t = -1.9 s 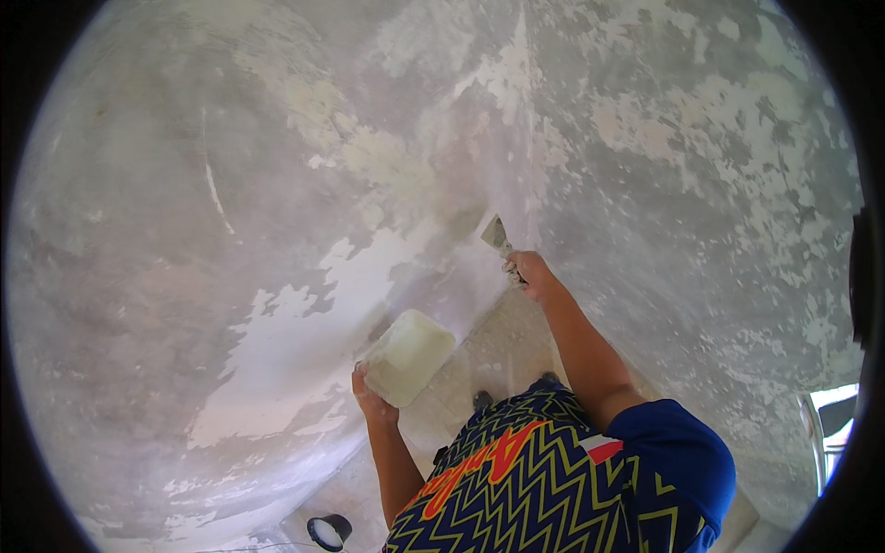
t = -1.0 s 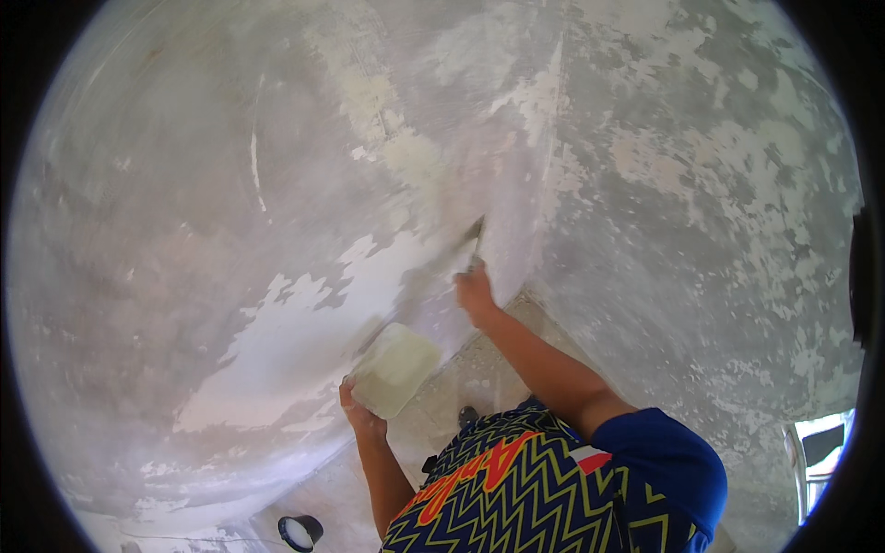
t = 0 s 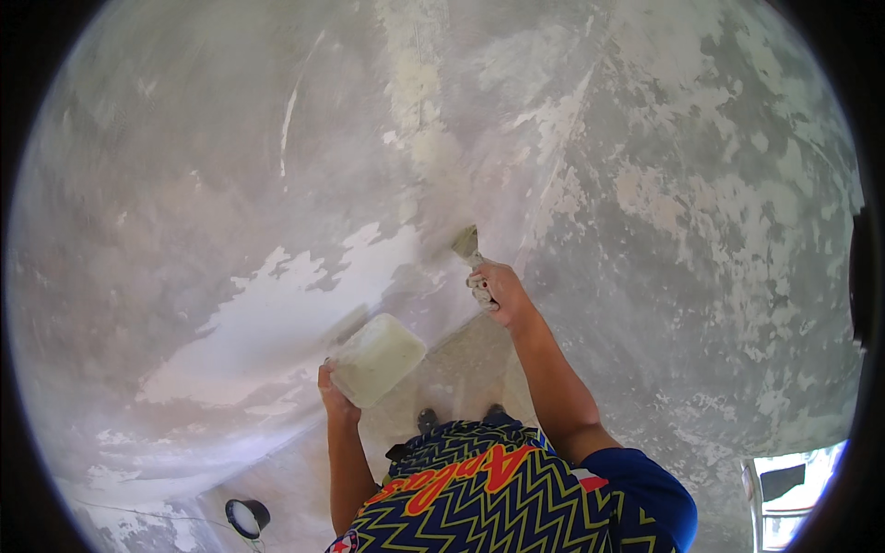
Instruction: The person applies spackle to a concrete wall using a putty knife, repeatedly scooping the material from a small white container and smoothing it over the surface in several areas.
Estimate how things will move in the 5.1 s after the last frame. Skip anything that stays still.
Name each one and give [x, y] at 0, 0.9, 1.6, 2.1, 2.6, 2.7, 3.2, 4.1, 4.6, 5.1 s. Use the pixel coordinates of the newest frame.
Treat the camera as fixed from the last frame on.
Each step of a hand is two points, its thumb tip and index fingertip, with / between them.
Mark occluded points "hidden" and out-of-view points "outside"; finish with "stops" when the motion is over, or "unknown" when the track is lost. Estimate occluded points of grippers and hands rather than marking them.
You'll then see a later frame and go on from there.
white plastic spackle container: [378, 359] [394, 331] [481, 294] [519, 323] [481, 341] [465, 357] [404, 449] [408, 382] [442, 359] [412, 397]
metal putty knife: [473, 257] [498, 256] [559, 278] [586, 293] [551, 294] [534, 302] [429, 378] [488, 303] [502, 304] [466, 326]
left hand: [332, 363]/[346, 349] [340, 331]/[357, 321] [412, 303]/[422, 298] [456, 344]/[462, 335] [420, 379]/[426, 360] [409, 397]/[415, 379] [370, 517]/[360, 485] [356, 437]/[364, 418] [382, 398]/[390, 386] [368, 443]/[372, 429]
right hand: [477, 272]/[476, 274] [504, 287]/[495, 264] [581, 301]/[579, 272] [609, 310]/[605, 282] [576, 311]/[569, 282] [561, 314]/[551, 286] [472, 375]/[443, 354] [515, 317]/[495, 295] [523, 317]/[510, 296] [489, 336]/[475, 317]

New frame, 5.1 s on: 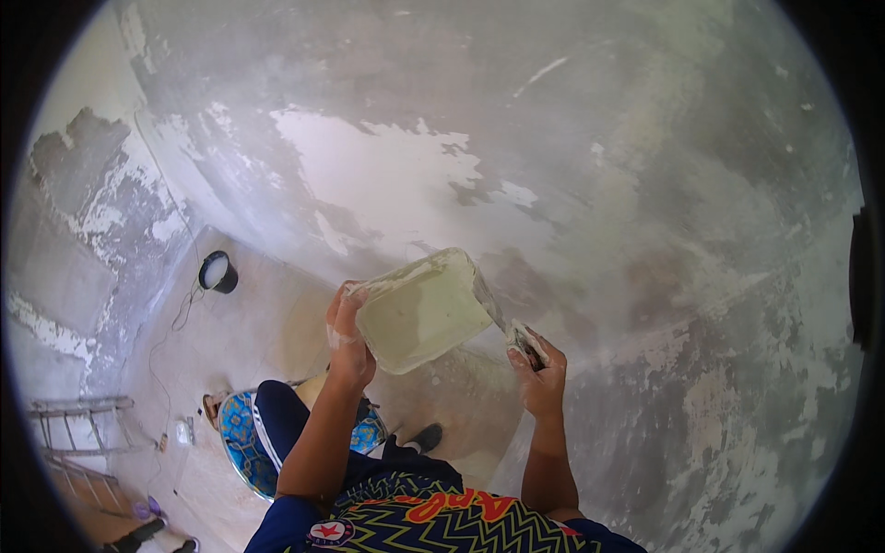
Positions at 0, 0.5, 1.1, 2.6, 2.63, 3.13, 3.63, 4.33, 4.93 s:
white plastic spackle container: [422, 310] [389, 308] [396, 292] [434, 290] [433, 288] [417, 286] [416, 288] [409, 270] [492, 298]
metal putty knife: [506, 326] [489, 318] [516, 315] [604, 221] [604, 216] [581, 247] [566, 264] [566, 264] [588, 344]
left hand: [361, 294]/[375, 293] [322, 298]/[338, 294] [328, 276]/[346, 275] [368, 270]/[381, 270] [366, 269]/[380, 269] [355, 274]/[367, 277] [350, 265]/[371, 263] [340, 248]/[374, 234] [421, 251]/[439, 255]
right hand: [510, 349]/[518, 330] [494, 339]/[497, 320] [518, 340]/[520, 324] [597, 242]/[588, 240] [600, 232]/[589, 233] [583, 260]/[573, 279] [564, 272]/[547, 285] [560, 274]/[550, 282] [581, 376]/[570, 363]

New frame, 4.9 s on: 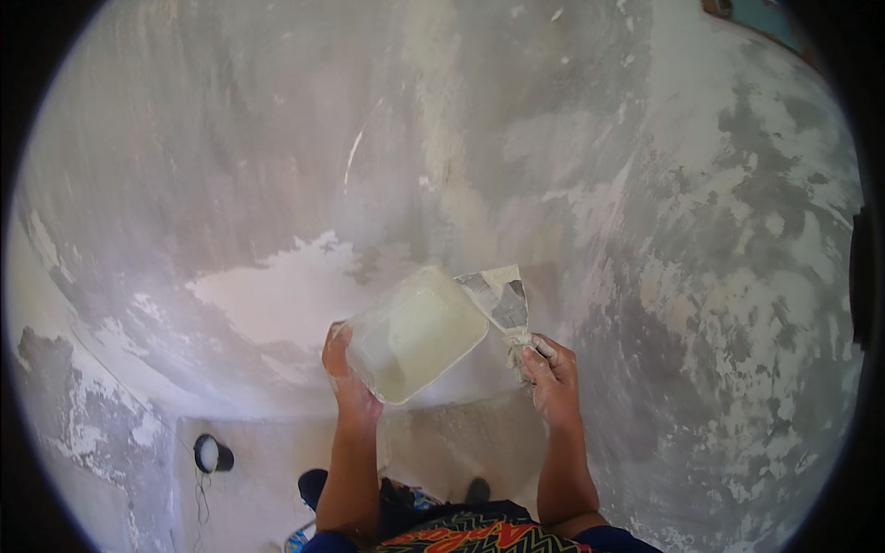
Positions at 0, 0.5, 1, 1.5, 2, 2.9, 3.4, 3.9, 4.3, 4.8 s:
white plastic spackle container: [416, 335] [398, 354] [404, 356] [412, 355] [429, 358] [472, 381] [461, 361] [400, 322] [392, 307] [397, 315]
metal putty knife: [510, 321] [484, 351] [497, 358] [494, 371] [502, 368] [508, 371] [545, 346] [521, 155] [470, 98] [455, 155]
left hand: [343, 329]/[359, 326] [330, 350]/[344, 347] [351, 363]/[353, 352] [363, 364]/[363, 350] [385, 371]/[391, 351] [436, 385]/[443, 370] [409, 355]/[418, 360] [327, 330]/[349, 317] [318, 321]/[344, 305] [329, 331]/[350, 315]
right hand: [521, 347]/[509, 344] [490, 373]/[490, 356] [500, 398]/[514, 369] [497, 411]/[508, 378] [503, 406]/[515, 374] [511, 405]/[520, 376] [539, 383]/[543, 361] [517, 202]/[529, 171] [470, 142]/[483, 106] [467, 205]/[469, 159]

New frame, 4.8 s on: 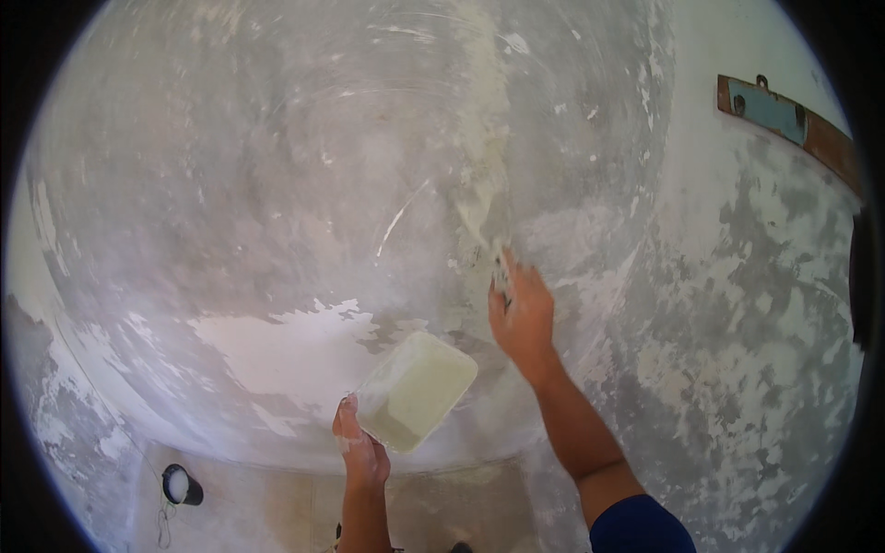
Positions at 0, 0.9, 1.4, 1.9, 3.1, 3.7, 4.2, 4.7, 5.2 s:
white plastic spackle container: [415, 390] [406, 391] [372, 401] [391, 403] [364, 415] [382, 405] [398, 431] [415, 449] [454, 460]
metal putty knife: [489, 245] [523, 206] [504, 284] [488, 302] [473, 306] [501, 374] [484, 435] [494, 451] [516, 462]
left hand: [346, 400]/[367, 385] [347, 400]/[360, 397] [319, 411]/[332, 400] [332, 408]/[345, 399] [309, 423]/[320, 417] [314, 408]/[331, 403] [336, 426]/[345, 426] [357, 437]/[363, 439] [404, 457]/[407, 453]
right hand: [495, 293]/[504, 250] [524, 253]/[535, 204] [507, 336]/[518, 291] [488, 347]/[497, 306] [478, 350]/[480, 311] [503, 405]/[501, 366] [492, 457]/[481, 433] [505, 469]/[496, 452] [519, 474]/[515, 461]

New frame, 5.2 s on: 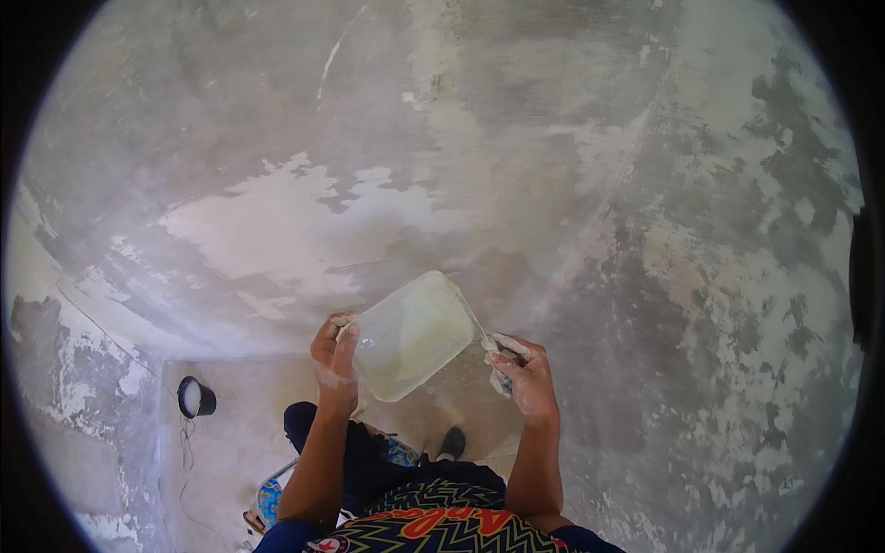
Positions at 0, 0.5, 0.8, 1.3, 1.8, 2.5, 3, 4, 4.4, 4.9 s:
white plastic spackle container: [412, 335] [438, 335] [431, 331] [390, 304] [388, 305] [380, 303] [390, 310] [401, 305] [388, 308] [396, 307]
metal putty knife: [488, 341] [505, 335] [501, 330] [500, 336] [482, 329] [483, 329] [480, 328] [488, 339] stops
left hand: [354, 329]/[359, 325] [379, 326]/[383, 322] [368, 321]/[372, 321] [322, 311]/[330, 311] [328, 310]/[332, 308] [311, 308]/[322, 304] [323, 316]/[332, 315] [334, 304]/[346, 293] [318, 310]/[333, 296] [325, 311]/[339, 298]
right hand: [489, 357]/[487, 341] [504, 353]/[504, 341] [501, 351]/[502, 336] [501, 347]/[498, 336] [493, 349]/[483, 350] [490, 350]/[481, 339] [480, 348]/[480, 339] [494, 367]/[486, 361] [489, 369]/[486, 361] [481, 360]/[488, 342]

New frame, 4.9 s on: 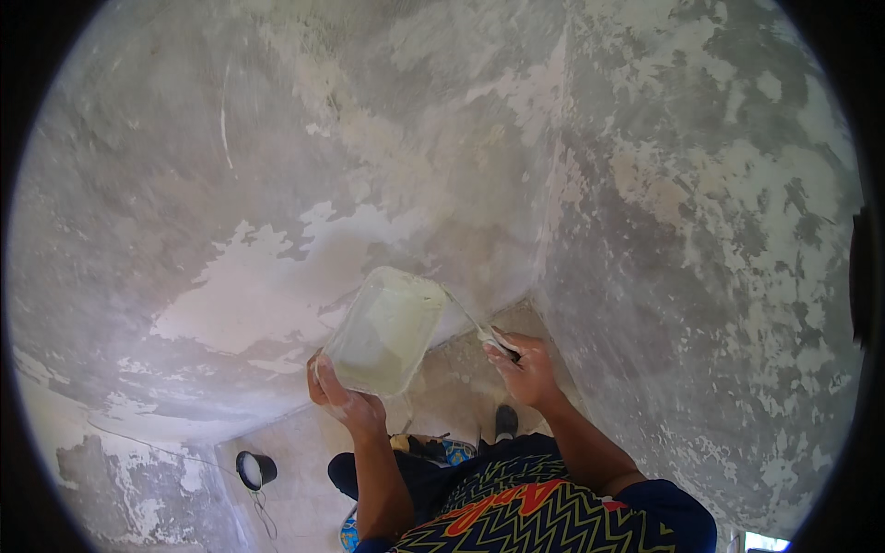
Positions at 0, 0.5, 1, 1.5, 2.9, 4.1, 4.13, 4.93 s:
white plastic spackle container: [386, 332] [339, 305] [358, 288] [398, 289] [307, 96] [314, 87] [308, 89] [306, 84]
metal putty knife: [483, 330] [493, 309] [486, 291] [494, 283] outside [436, 4] [433, 19] [448, 54]
left hand: [321, 362]/[330, 344] [274, 343]/[283, 329] [295, 329]/[295, 312] [345, 326]/[351, 313] [224, 92]/[251, 86] [233, 75]/[262, 71] [229, 80]/[258, 74] [220, 88]/[248, 80]
right hand: [487, 351]/[488, 330] [506, 328]/[500, 329] [501, 313]/[491, 317] [502, 304]/[496, 311] [477, 35]/outside [438, 61]/[433, 15] [439, 81]/[434, 34] [471, 108]/[456, 54]

